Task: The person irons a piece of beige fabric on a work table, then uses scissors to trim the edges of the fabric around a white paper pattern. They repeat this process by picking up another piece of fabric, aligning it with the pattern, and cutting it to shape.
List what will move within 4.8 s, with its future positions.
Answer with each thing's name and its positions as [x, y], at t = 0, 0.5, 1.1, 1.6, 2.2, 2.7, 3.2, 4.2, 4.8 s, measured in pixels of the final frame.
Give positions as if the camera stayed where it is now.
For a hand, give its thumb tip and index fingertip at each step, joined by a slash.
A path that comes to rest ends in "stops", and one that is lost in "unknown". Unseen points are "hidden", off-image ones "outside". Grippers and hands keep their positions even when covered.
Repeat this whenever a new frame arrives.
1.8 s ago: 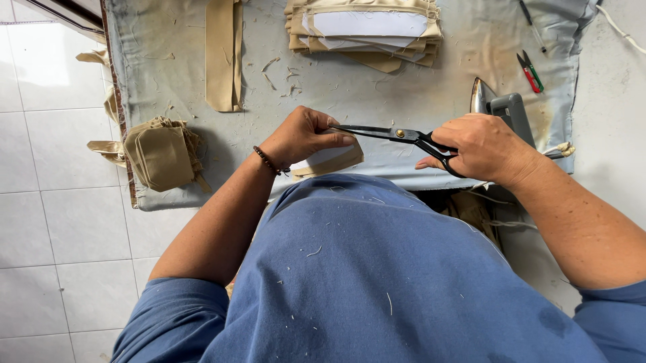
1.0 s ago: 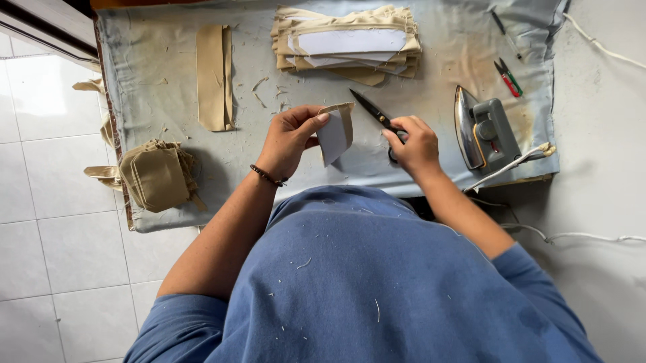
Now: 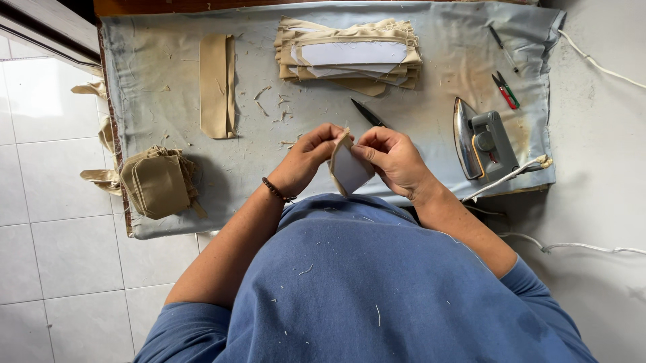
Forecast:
beige fabric piece with white lining: [349, 165] [354, 158] [353, 146] [370, 107] [354, 127] [389, 124] [350, 111] [336, 137] [365, 127]
left hand: [339, 141]/[341, 144] [333, 141]/[346, 119] [348, 163]/[343, 110] [359, 136]/[351, 123] [351, 138]/[363, 130] [361, 167]/[329, 160] [326, 109]/[318, 94] [341, 138]/[313, 96] [337, 128]/[329, 91]
right hand: [352, 149]/[359, 148] [359, 135]/[362, 138] [362, 131]/[364, 133] [356, 129]/[372, 118] [364, 134]/[380, 135] [443, 90]/[426, 77] [402, 114]/[398, 109] [358, 126]/[354, 111] [343, 141]/[354, 141]

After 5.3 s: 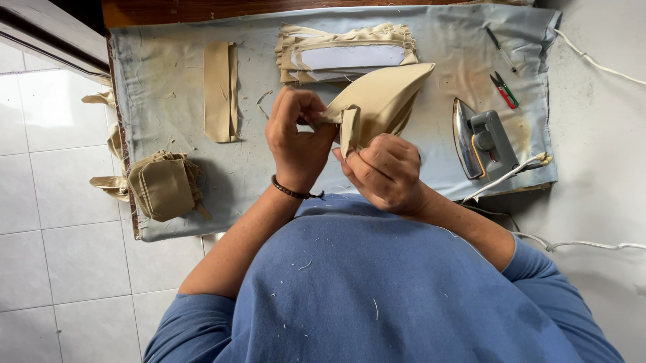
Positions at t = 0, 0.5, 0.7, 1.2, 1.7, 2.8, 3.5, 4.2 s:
beige fabric piece with white lining: [371, 106] [354, 138] [362, 131] [323, 115] [337, 110] [377, 123] [348, 122] [326, 127]
left hand: [319, 113]/[321, 111] [353, 117]/[349, 120] [338, 119]/[329, 123] [277, 92]/[280, 84] [365, 119]/[366, 118] [316, 123]/[313, 116] [271, 108]/[279, 104] [269, 145]/[266, 143]
right hand: [341, 156]/[347, 157] [369, 129]/[367, 128] [385, 129]/[377, 125] [355, 141]/[362, 134] [353, 120]/[364, 115] [445, 99]/[450, 100] [421, 106]/[424, 111] [372, 92]/[377, 94]

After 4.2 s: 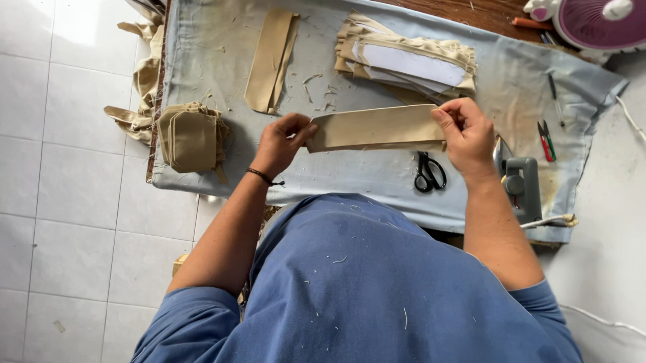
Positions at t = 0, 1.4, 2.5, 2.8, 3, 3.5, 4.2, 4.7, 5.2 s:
large black tailor's scissors: [424, 159] [424, 159] [424, 159] [424, 159] [423, 153] [429, 173] [426, 173] [424, 174] [422, 176]
beige fabric piece with white lining: [376, 128] [281, 61] stops
beige fabric piece with white lining: [409, 63] [409, 75] [469, 69] [416, 140] [397, 148] [377, 141] stops
left hand: [314, 128]/[311, 126] [314, 94]/[305, 80] [456, 88]/[487, 17] [452, 134]/[442, 118] [421, 138]/[414, 134] [407, 123]/[395, 127] [413, 121]/[400, 124] [411, 122]/[400, 126] [410, 129]/[397, 133]
right hand: [436, 109]/[441, 112] [470, 89]/[477, 94] [517, 59]/[549, 29] [466, 114]/[468, 112] [426, 185]/[435, 173] [412, 212]/[420, 198] [416, 209]/[431, 208] [417, 207]/[432, 212] [416, 208]/[431, 214]

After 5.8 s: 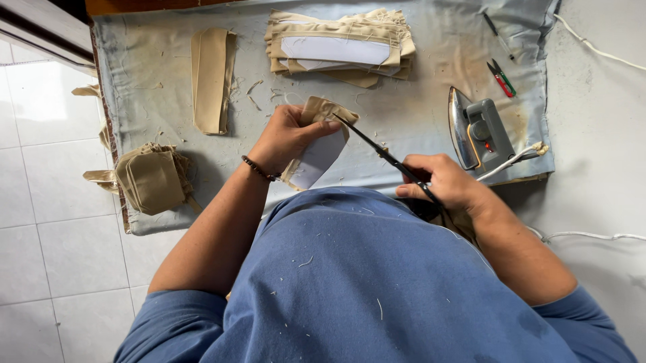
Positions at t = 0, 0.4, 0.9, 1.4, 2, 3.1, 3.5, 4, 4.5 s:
large black tailor's scissors: [386, 154] [385, 148] [386, 146] [381, 151] [379, 145] [375, 135] [380, 100] [366, 146] [365, 146]
left hand: [341, 127]/[331, 129] [346, 132]/[339, 133] [329, 120]/[325, 124] [331, 129]/[327, 132] [330, 125]/[330, 129] [328, 128]/[325, 130] [338, 129]/[335, 129] [328, 122]/[324, 122] [326, 121]/[322, 119]
right hand: [395, 195]/[408, 185] [400, 181]/[418, 175] [400, 181]/[419, 178] [394, 183]/[413, 179] [386, 175]/[404, 176] [381, 167]/[399, 168] [352, 147]/[365, 143] [367, 186]/[392, 173] [371, 183]/[398, 179]

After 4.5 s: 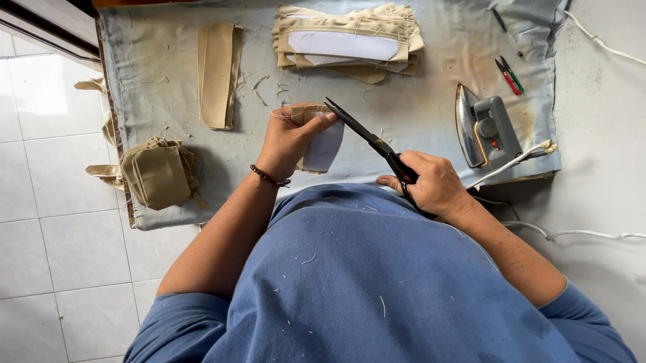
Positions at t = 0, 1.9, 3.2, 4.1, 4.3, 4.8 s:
large black tailor's scissors: [376, 142] hidden [389, 58] [394, 134] [395, 143] [392, 147]
beige fabric piece with white lining: [319, 138] [354, 66] [347, 144] [322, 124] stops
left hand: [336, 117]/[331, 115] [352, 110]/[371, 115] [357, 143]/[350, 131] [318, 97]/[314, 89] [318, 97]/[312, 89] [317, 104]/[311, 95]
right hand: [379, 180]/[406, 176] [410, 2]/outside [373, 116]/[385, 109] [392, 182]/[406, 162] [395, 193]/[415, 172] [399, 187]/[416, 176]

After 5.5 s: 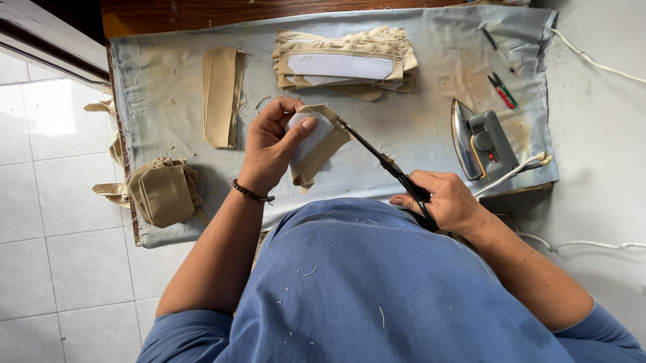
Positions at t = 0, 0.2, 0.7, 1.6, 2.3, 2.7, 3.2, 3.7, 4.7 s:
large black tailor's scissors: [389, 164] [389, 164] [386, 164] [384, 166] [399, 162] [399, 163] [399, 163] [389, 147] [390, 169]
beige fabric piece with white lining: [317, 143] [317, 144] [325, 150] [328, 155] [332, 168] [329, 170] [327, 171] [336, 154] [361, 147]
left hand: [309, 119]/[303, 113] [311, 121]/[305, 114] [321, 129]/[315, 120] [328, 135]/[322, 127] [340, 152]/[341, 149] [339, 152]/[340, 151] [337, 154]/[336, 155] [334, 133]/[334, 130] [343, 128]/[340, 129]
right hand: [394, 196]/[415, 196] [394, 197]/[415, 198] [388, 199]/[411, 197] [385, 200]/[408, 200] [409, 200]/[433, 179] [408, 196]/[435, 182] [408, 195]/[437, 185] [386, 173]/[408, 170] [364, 132]/[368, 134]

